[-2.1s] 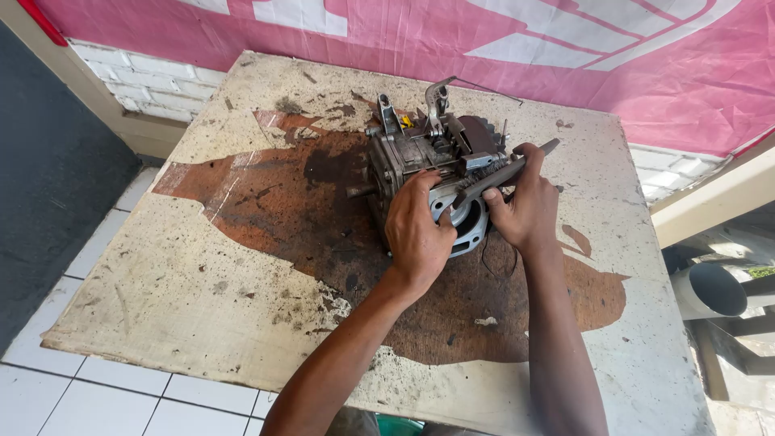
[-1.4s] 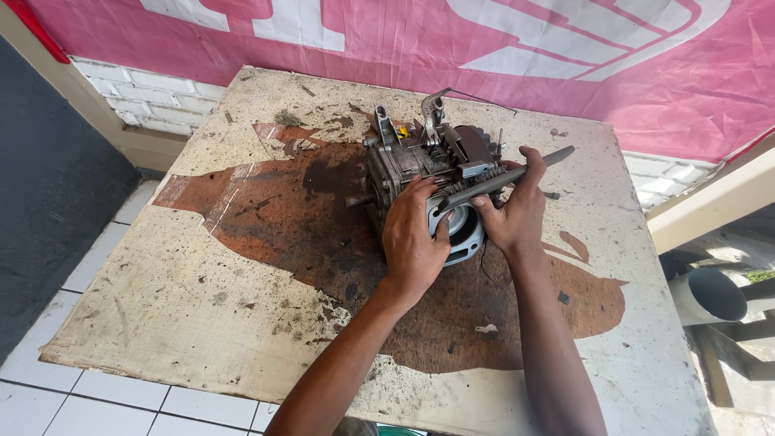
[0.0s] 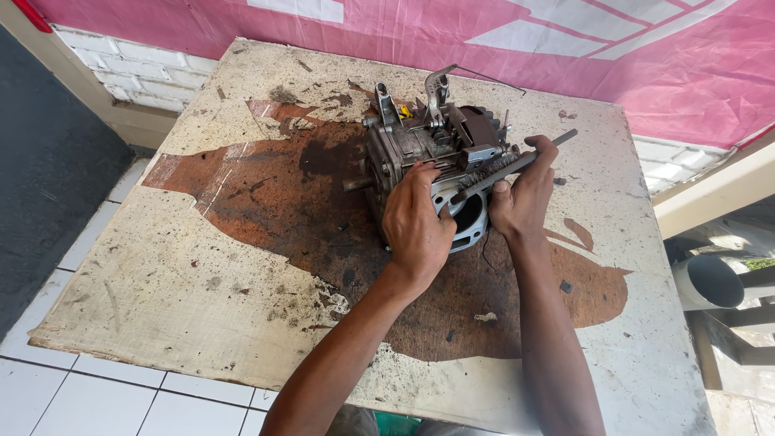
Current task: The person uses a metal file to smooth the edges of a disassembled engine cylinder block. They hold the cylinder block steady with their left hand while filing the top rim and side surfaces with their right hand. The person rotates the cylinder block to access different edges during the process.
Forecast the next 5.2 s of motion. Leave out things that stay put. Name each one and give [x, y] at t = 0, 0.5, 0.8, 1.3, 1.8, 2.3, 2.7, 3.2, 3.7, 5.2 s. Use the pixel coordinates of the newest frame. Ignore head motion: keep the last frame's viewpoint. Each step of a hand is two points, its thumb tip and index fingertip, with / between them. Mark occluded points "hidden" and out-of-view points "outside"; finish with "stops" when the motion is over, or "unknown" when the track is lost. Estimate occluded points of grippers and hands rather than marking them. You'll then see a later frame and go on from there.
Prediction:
left hand: [443, 204]/[437, 175] [446, 202]/[435, 172] [452, 205]/[434, 170] [449, 205]/[436, 173] [445, 202]/[434, 172] [460, 228]/[454, 230] [462, 233]/[463, 222] [468, 233]/[463, 225] [459, 232]/[461, 221] [460, 234]/[472, 211]
right hand: [497, 186]/[525, 142] [497, 179]/[536, 140] [504, 180]/[546, 143] [503, 180]/[529, 139] [507, 171]/[525, 146] [520, 181]/[537, 142] [523, 178]/[535, 145] [526, 173]/[533, 144] [528, 170]/[528, 149] [520, 185]/[535, 144]

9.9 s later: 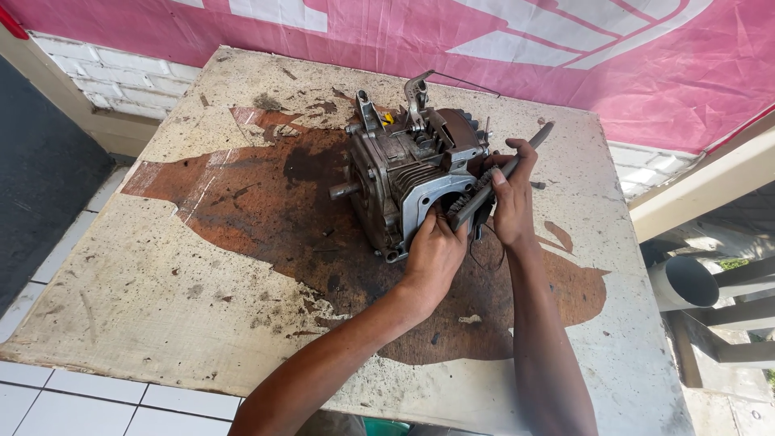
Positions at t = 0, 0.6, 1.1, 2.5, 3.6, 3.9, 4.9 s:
long dark gray file-like wire brush: [503, 174] [521, 165] [495, 170] [490, 168] [491, 170] [490, 170] [502, 164]
left hand: [442, 232]/[455, 211] [432, 243]/[437, 224] [412, 225]/[410, 172] [423, 229]/[367, 170] [435, 239]/[424, 228] [433, 242]/[416, 239] [423, 243]/[379, 176]
right hand: [494, 171]/[507, 140] [498, 155]/[532, 135] [446, 193]/[500, 142] [447, 180]/[494, 143] [456, 182]/[492, 146] [458, 182]/[492, 144] [456, 175]/[504, 140]

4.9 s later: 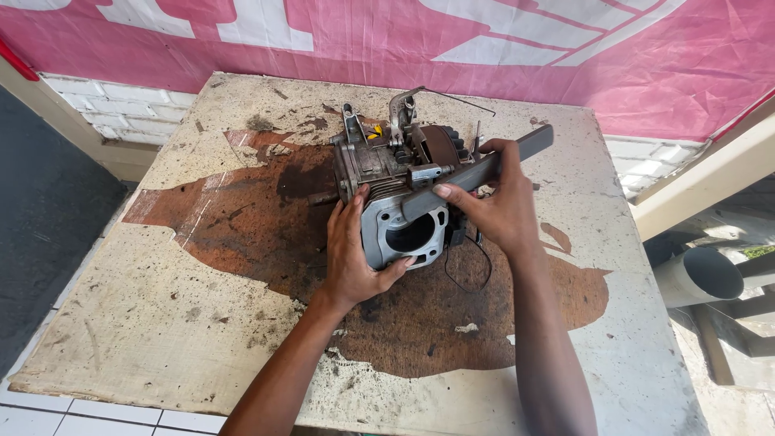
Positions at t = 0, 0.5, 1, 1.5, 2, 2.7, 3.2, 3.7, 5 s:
long dark gray file-like wire brush: [478, 172] [473, 174] [482, 171] [473, 175] [475, 175] [484, 172] [477, 176] [457, 182] [475, 174]
right hand: [433, 187]/[479, 149] [428, 191]/[473, 149] [439, 187]/[483, 145] [431, 195]/[471, 150] [436, 185]/[480, 148] [443, 182]/[486, 152] [441, 184]/[479, 155] [414, 196]/[457, 158] [432, 185]/[481, 151]

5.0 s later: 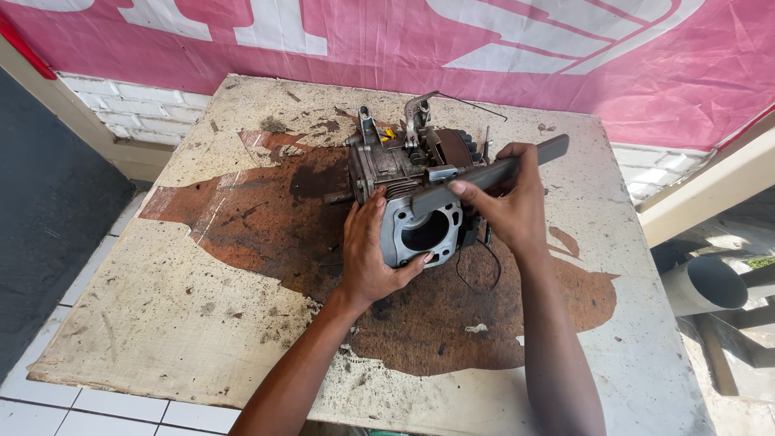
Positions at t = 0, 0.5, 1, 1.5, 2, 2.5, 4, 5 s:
long dark gray file-like wire brush: [490, 176] [497, 173] [488, 177] [484, 180] [485, 179] [510, 174] [506, 174] [490, 180]
right hand: [449, 185]/[497, 154] [459, 176]/[505, 155] [448, 181]/[494, 149] [442, 187]/[487, 156] [449, 189]/[492, 158] [470, 180]/[516, 151] [468, 186]/[508, 153] [469, 180]/[494, 164]

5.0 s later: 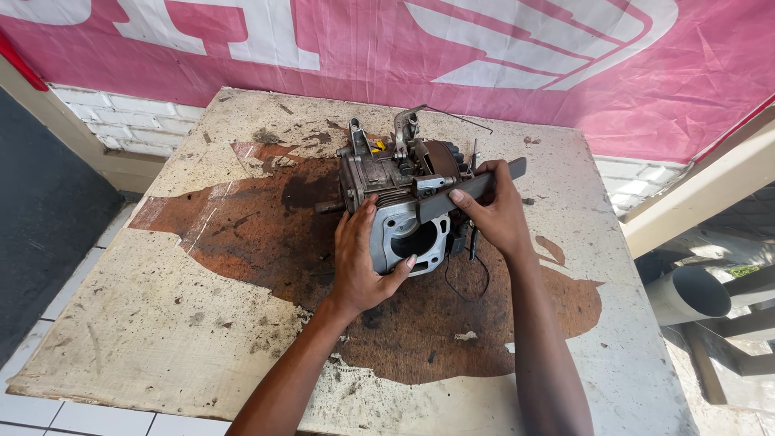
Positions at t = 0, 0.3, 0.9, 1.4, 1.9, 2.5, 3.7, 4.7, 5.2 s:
metal engine cylinder block: [402, 191] [403, 192] [392, 192] [383, 189] [382, 194] [386, 187] stops
long dark gray file-like wire brush: [472, 189] [464, 193] [445, 191] [442, 192] [442, 197] [436, 195] [469, 186] [480, 177] [468, 177]
left hand: [414, 257]/[373, 203] [413, 257]/[375, 200] [363, 235]/[329, 200] [396, 237]/[381, 224] [396, 243]/[381, 228] [397, 248]/[381, 240] [377, 225]/[338, 194] stops
right hand: [452, 189]/[477, 173] [450, 189]/[468, 184] [420, 198]/[455, 179] [421, 198]/[449, 178] [419, 205]/[448, 183] [410, 210]/[442, 181] [425, 195]/[473, 163] [448, 182]/[486, 152] [429, 186]/[476, 143]

